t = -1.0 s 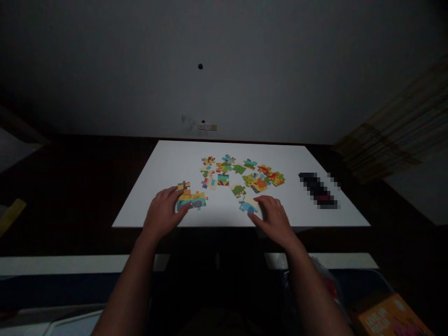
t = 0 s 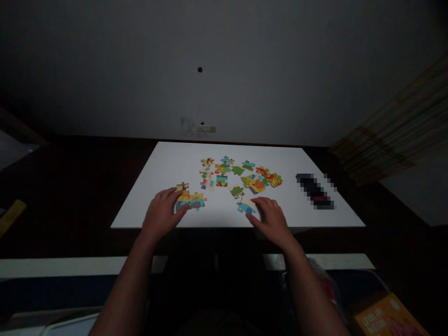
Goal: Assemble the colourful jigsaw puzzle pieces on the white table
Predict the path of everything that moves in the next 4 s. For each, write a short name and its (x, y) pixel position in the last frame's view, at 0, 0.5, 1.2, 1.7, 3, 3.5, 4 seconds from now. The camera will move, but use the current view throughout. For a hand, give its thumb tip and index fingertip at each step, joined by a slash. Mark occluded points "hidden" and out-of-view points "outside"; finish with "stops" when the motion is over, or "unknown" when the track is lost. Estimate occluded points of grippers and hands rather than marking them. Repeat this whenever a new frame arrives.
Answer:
orange and yellow corner puzzle piece: (257, 186) (257, 186) (257, 186) (256, 188) (260, 201) (264, 204) (264, 204)
left hand: (187, 204)/(184, 193) (186, 204)/(181, 198) (186, 204)/(179, 202) (184, 204)/(179, 202) (183, 204)/(179, 202) (183, 201)/(180, 198) (248, 286)/(245, 275)
right hand: (249, 214)/(251, 202) (250, 214)/(251, 202) (250, 212)/(251, 201) (255, 195)/(254, 186) (267, 207)/(261, 204) (283, 206)/(281, 210) (221, 333)/(218, 325)

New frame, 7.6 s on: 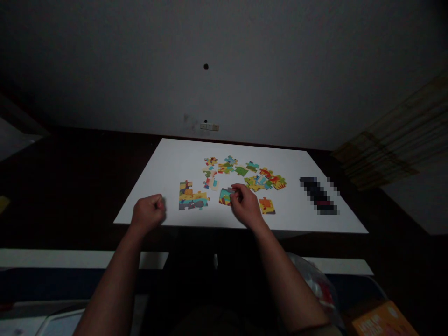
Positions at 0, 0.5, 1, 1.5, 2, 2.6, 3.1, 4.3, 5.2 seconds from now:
teal puzzle piece with red stripes: (226, 196) (192, 216) (188, 211) stops
light blue patterned puzzle piece: (262, 182) (262, 182) (262, 182) (262, 182) (262, 182) (262, 182) (262, 182) (275, 186) (284, 194)
left hand: (160, 210)/(159, 212) (182, 205)/(189, 196) (182, 198)/(188, 188) (186, 200)/(188, 190) (186, 198)/(188, 189) (187, 197)/(188, 187) (188, 196)/(192, 186) (189, 197)/(190, 191) (185, 194)/(190, 190)
right hand: (234, 195)/(232, 187) (201, 208)/(197, 205) (196, 206)/(189, 205) (199, 201)/(193, 199) (193, 226)/(187, 215) (191, 228)/(186, 215) (222, 208)/(216, 205) (279, 187)/(275, 182) (256, 192)/(257, 180)

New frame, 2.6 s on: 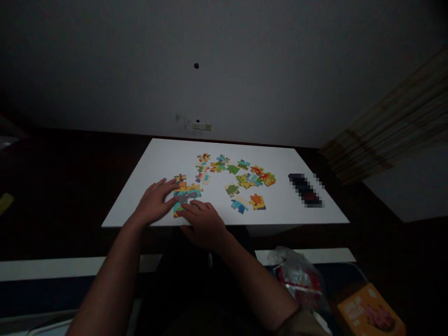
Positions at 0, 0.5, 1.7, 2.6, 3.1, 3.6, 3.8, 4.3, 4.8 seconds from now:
light blue patterned puzzle piece: (252, 178) (252, 178) (265, 183) (274, 190) stops
yellow-green puzzle piece: (244, 181) (244, 181) (244, 181) (246, 185) (212, 201) (207, 202) (206, 202) (207, 203) (213, 203)
right hand: (183, 227)/(178, 214) (213, 206)/(207, 204) (268, 183)/(265, 179) (247, 190)/(248, 178) (216, 199)/(215, 193) (209, 202)/(213, 200) (208, 202)/(212, 200) (208, 203)/(211, 197) (221, 200)/(220, 194)

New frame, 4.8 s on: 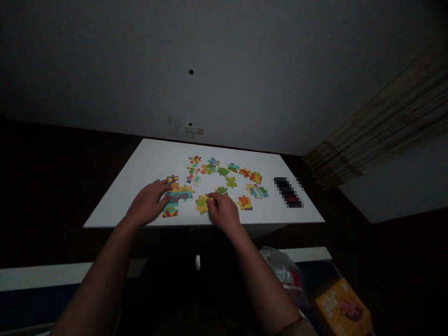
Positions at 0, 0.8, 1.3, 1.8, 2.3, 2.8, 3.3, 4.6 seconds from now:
yellow-green puzzle piece: (203, 203) (248, 191) hidden hidden hidden hidden hidden hidden
right hand: (210, 200)/(209, 195) (255, 192)/(254, 187) (234, 190)/(228, 177) (239, 189)/(230, 186) (235, 189)/(234, 177) (235, 188)/(229, 177) (234, 187)/(228, 185) (213, 169)/(212, 166)

